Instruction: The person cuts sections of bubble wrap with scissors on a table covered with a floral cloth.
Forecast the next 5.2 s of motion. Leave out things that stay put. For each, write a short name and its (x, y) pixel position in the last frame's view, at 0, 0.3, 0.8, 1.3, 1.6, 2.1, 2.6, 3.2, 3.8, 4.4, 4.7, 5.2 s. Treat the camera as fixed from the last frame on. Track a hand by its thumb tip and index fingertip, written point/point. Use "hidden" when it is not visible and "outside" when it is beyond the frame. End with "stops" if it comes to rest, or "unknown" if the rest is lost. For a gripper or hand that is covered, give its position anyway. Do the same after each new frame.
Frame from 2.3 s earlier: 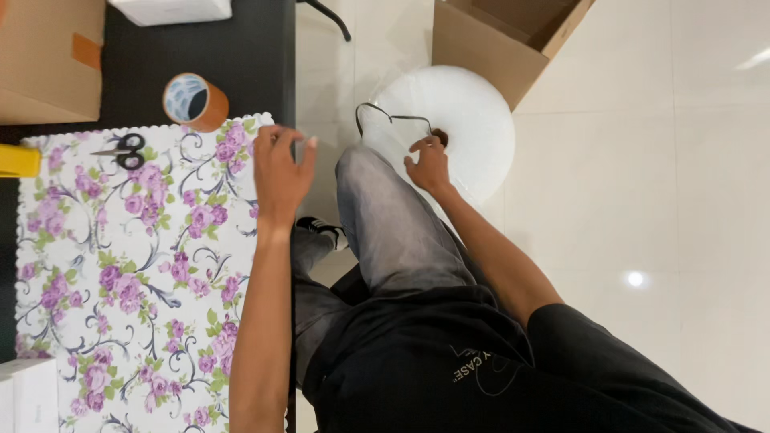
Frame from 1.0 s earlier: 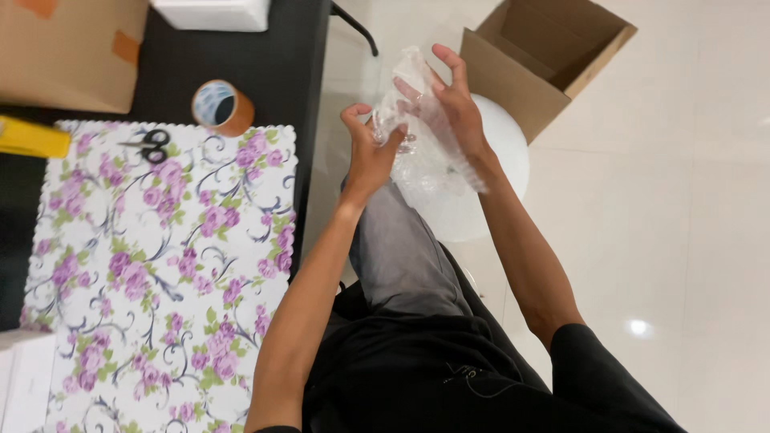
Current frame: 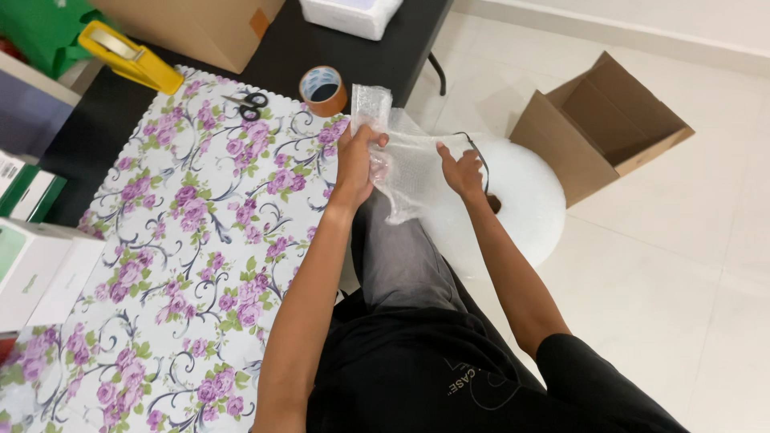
clear bubble wrap sheet: (403, 156) (447, 166) (451, 158) (429, 143) (426, 146) (404, 131) (383, 125) (371, 125) (372, 111) (362, 97) (405, 104) (375, 89)
thin black plastic strap: (476, 149) (476, 149) (476, 149) hidden hidden hidden (499, 144) (502, 140) hidden hidden hidden hidden
left hand: (376, 131)/(374, 120) (441, 121)/(441, 128) (483, 141)/(447, 135) (437, 105)/(421, 96) (433, 110)/(393, 106) (405, 106)/(385, 88) (339, 109)/(337, 106) (330, 103)/(314, 112) (348, 107)/(347, 90) (318, 125)/(280, 119) (428, 143)/(340, 87) (394, 92)/(350, 79)
right hand: (435, 144)/(466, 151) (481, 157)/(466, 178) (474, 130)/(470, 125) (496, 136)/(467, 135) (470, 122)/(491, 127) (474, 146)/(468, 147) (492, 169)/(506, 154) (476, 171)/(486, 142) (415, 165)/(439, 177) (418, 127)/(426, 134) (430, 149)/(431, 154) (413, 167)/(424, 155)

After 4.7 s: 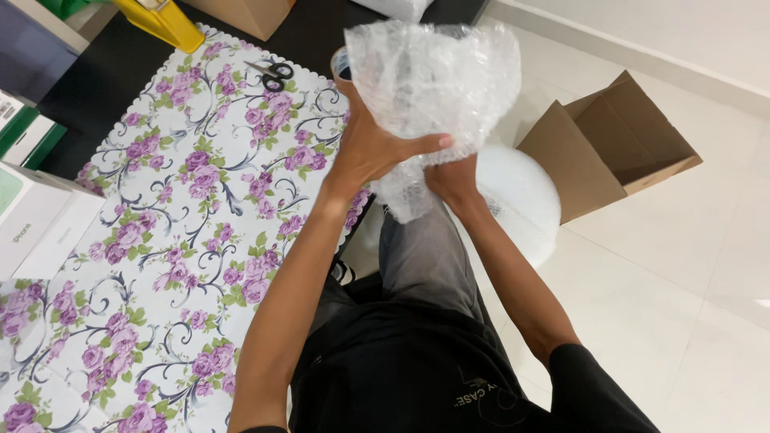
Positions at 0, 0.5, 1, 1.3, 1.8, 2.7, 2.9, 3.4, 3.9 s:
clear bubble wrap sheet: (431, 94) (401, 74) (422, 100) (421, 94) (392, 95) (334, 85) (316, 86) (323, 76) (194, 118)
thin black plastic strap: hidden hidden hidden hidden (444, 180) (470, 200) (476, 228) (392, 232) (392, 232)
left hand: (456, 134)/(371, 66) (428, 77)/(381, 59) (431, 98)/(392, 89) (459, 118)/(430, 106) (413, 133)/(408, 122) (343, 83)/(335, 93) (299, 41)/(299, 47) (326, 82)/(333, 79) (170, 136)/(155, 107)
right hand: (445, 144)/(445, 149) (426, 160)/(438, 150) (482, 131)/(483, 128) (463, 148)/(478, 125) (450, 175)/(443, 170) (491, 201)/(487, 189) (494, 230)/(499, 221) (430, 90)/(416, 90) (310, 100)/(304, 103)

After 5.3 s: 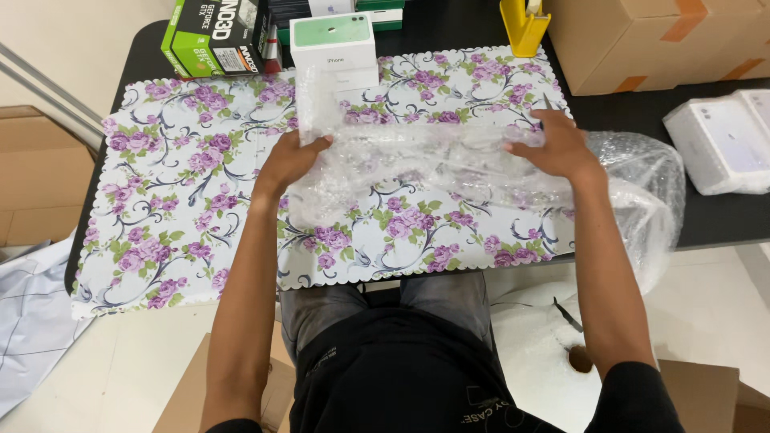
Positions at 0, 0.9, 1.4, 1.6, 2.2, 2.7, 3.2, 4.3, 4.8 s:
clear bubble wrap sheet: (469, 168) (464, 168) (463, 182) (469, 178) (464, 185) (466, 181) (454, 184) (449, 185) (448, 183)
left hand: (337, 136)/(321, 137) (306, 145)/(296, 146) (317, 168)/(302, 148) (304, 151)/(303, 139) (291, 157)/(265, 144) (353, 179)/(353, 162) (346, 181)/(346, 160) (363, 229)/(347, 211) (408, 233)/(382, 194)
right hand: (509, 155)/(536, 115) (482, 144)/(494, 117) (452, 159)/(481, 164) (438, 192)/(459, 183) (467, 190)/(465, 195) (450, 205)/(451, 161) (441, 211)/(447, 196) (461, 187)/(485, 155) (467, 204)/(494, 149)

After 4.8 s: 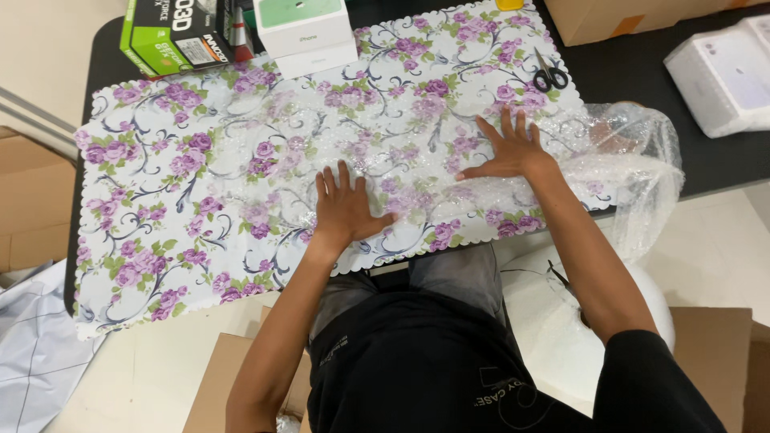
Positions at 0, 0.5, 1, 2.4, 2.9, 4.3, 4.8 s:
clear bubble wrap sheet: (433, 162) (419, 178) (450, 150) (461, 163) (506, 151) (553, 144) (550, 146)
black-handled scissors: (547, 73) (555, 75) (560, 77) (377, 142) (433, 138) (449, 212) (433, 210)
left hand: (397, 220)/(366, 182) (516, 146)/(512, 115) (550, 152)/(530, 123) (414, 215)/(398, 194) (420, 232)/(410, 195) (417, 180)/(418, 182) (413, 185)/(416, 189)
right hand: (456, 181)/(478, 119) (533, 113)/(536, 96) (558, 91)/(571, 90) (377, 161)/(390, 135) (432, 153)/(441, 125) (433, 205)/(440, 232) (419, 198)/(425, 230)

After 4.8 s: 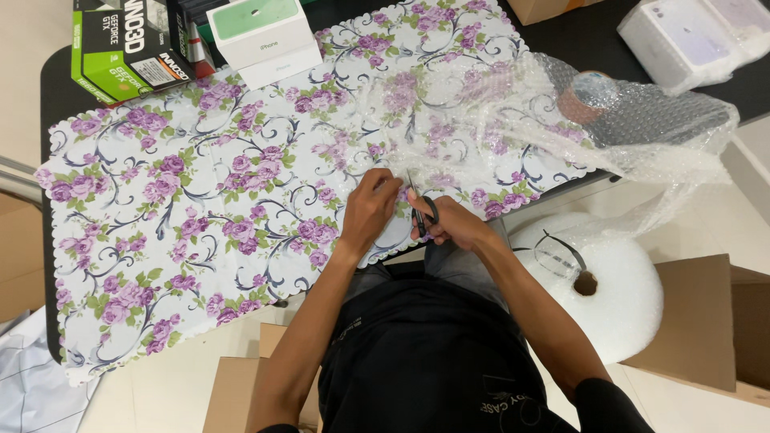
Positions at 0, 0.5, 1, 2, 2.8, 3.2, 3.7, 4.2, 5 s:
clear bubble wrap sheet: (523, 126) (521, 126) (516, 130) (515, 136) (511, 136) (509, 136) (506, 140) stops
black-handled scissors: (419, 204) (416, 204) (416, 207) (402, 208) (397, 202) (393, 202) (392, 198) (389, 210) (384, 210)
left hand: (395, 182)/(398, 185) (394, 181)/(397, 181) (389, 184)/(396, 183) (378, 185)/(385, 186) (376, 188)/(387, 191) (365, 191)/(377, 187) (372, 200)/(382, 201) (361, 167)/(361, 172) (367, 170)/(367, 175)
right hand: (403, 194)/(413, 225) (401, 190)/(411, 224) (398, 195)/(413, 224) (381, 197)/(399, 225) (373, 189)/(392, 220) (372, 187)/(392, 220) (374, 177)/(388, 216) (369, 200)/(390, 229) (364, 198)/(381, 227)

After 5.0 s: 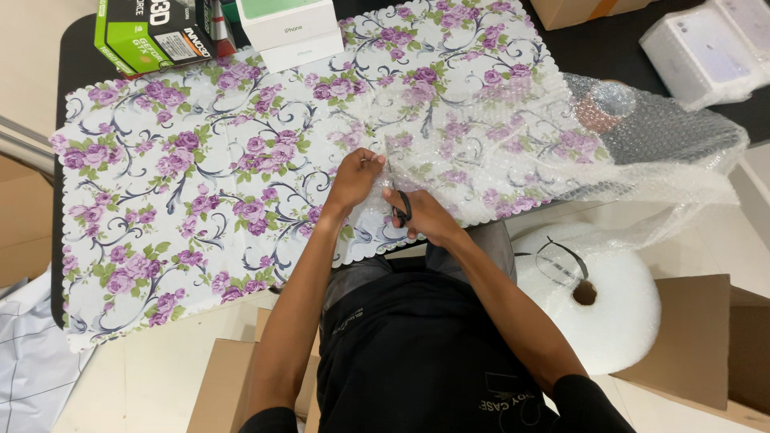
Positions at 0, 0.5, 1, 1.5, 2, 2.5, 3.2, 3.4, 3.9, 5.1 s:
black-handled scissors: (397, 198) (396, 196) (394, 192) (388, 192) (395, 191) (391, 186) (394, 176) (393, 179) (392, 187) (396, 174)
left hand: (381, 159)/(381, 164) (378, 163)/(381, 168) (376, 163)/(379, 169) (372, 167)/(377, 173) (379, 167)/(382, 174) (380, 168)/(381, 179) (377, 175)/(379, 184) (376, 156)/(376, 166) (368, 130)/(369, 142) (370, 139)/(372, 150)
right hand: (378, 184)/(392, 215) (383, 175)/(390, 212) (381, 170)/(387, 210) (374, 178)/(382, 211) (382, 167)/(383, 205) (377, 169)/(383, 201) (376, 165)/(386, 194) (372, 175)/(388, 198) (371, 177)/(383, 203) (376, 160)/(388, 188)

